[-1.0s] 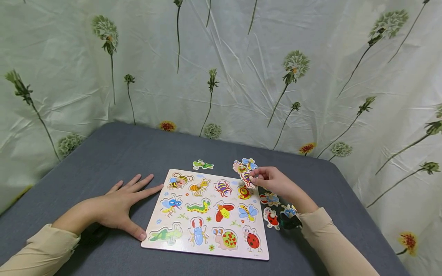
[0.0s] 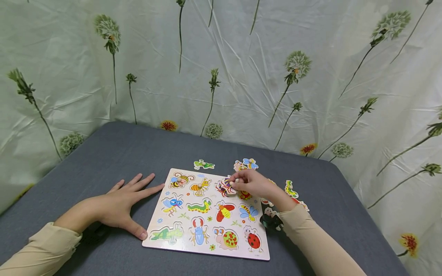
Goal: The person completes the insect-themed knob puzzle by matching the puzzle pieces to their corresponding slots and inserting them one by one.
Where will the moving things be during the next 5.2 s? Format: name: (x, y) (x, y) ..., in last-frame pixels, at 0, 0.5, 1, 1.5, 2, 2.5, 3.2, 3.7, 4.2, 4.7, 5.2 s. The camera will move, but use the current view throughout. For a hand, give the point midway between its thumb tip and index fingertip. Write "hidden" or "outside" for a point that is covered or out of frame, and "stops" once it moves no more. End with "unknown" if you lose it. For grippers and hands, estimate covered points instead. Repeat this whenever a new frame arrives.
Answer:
right hand: (228, 186) (224, 188) (222, 189) (222, 189) (222, 189) (235, 179) (257, 174) (263, 180) (265, 183) stops

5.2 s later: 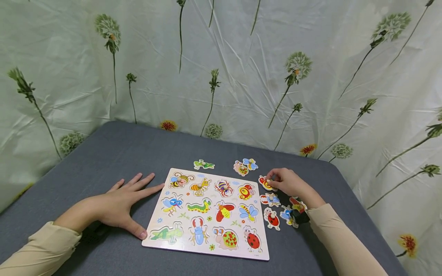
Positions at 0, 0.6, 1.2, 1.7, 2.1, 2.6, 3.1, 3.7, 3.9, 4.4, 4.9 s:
red and yellow beetle puzzle piece: (267, 182) (269, 182) (269, 183) (267, 182) (265, 182) (260, 183) (254, 187) (248, 191) stops
right hand: (265, 183) (270, 185) (269, 184) (269, 184) (266, 183) (260, 184) (253, 187) (249, 191) (247, 192) (245, 193) (244, 194)

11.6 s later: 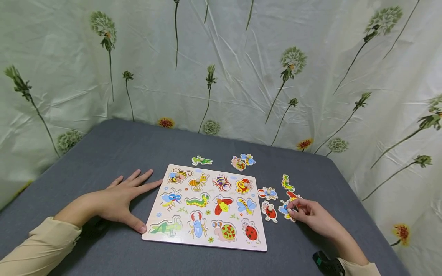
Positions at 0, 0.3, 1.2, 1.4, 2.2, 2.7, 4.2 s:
blue mosquito puzzle piece: (287, 209) (287, 210) (291, 206) (286, 200) (243, 184) (229, 180) (182, 192)
right hand: (286, 213) (286, 213) (290, 208) (285, 201) (243, 187) (229, 183) (180, 193)

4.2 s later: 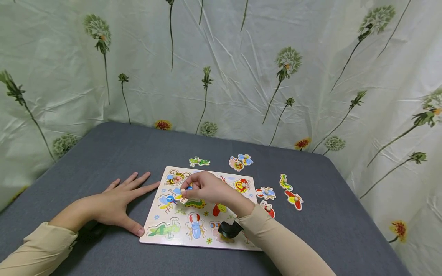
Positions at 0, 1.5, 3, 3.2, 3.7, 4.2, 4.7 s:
blue mosquito puzzle piece: (181, 194) (168, 201) stops
right hand: (179, 195) (165, 203) (165, 204) (165, 204) (177, 197) (202, 179) (224, 166)

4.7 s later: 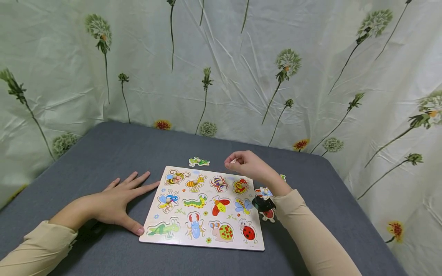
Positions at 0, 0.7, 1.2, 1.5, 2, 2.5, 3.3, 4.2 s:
right hand: (224, 166) (255, 160) (270, 167) (277, 174) (282, 184) (282, 185) (280, 184) (278, 182)

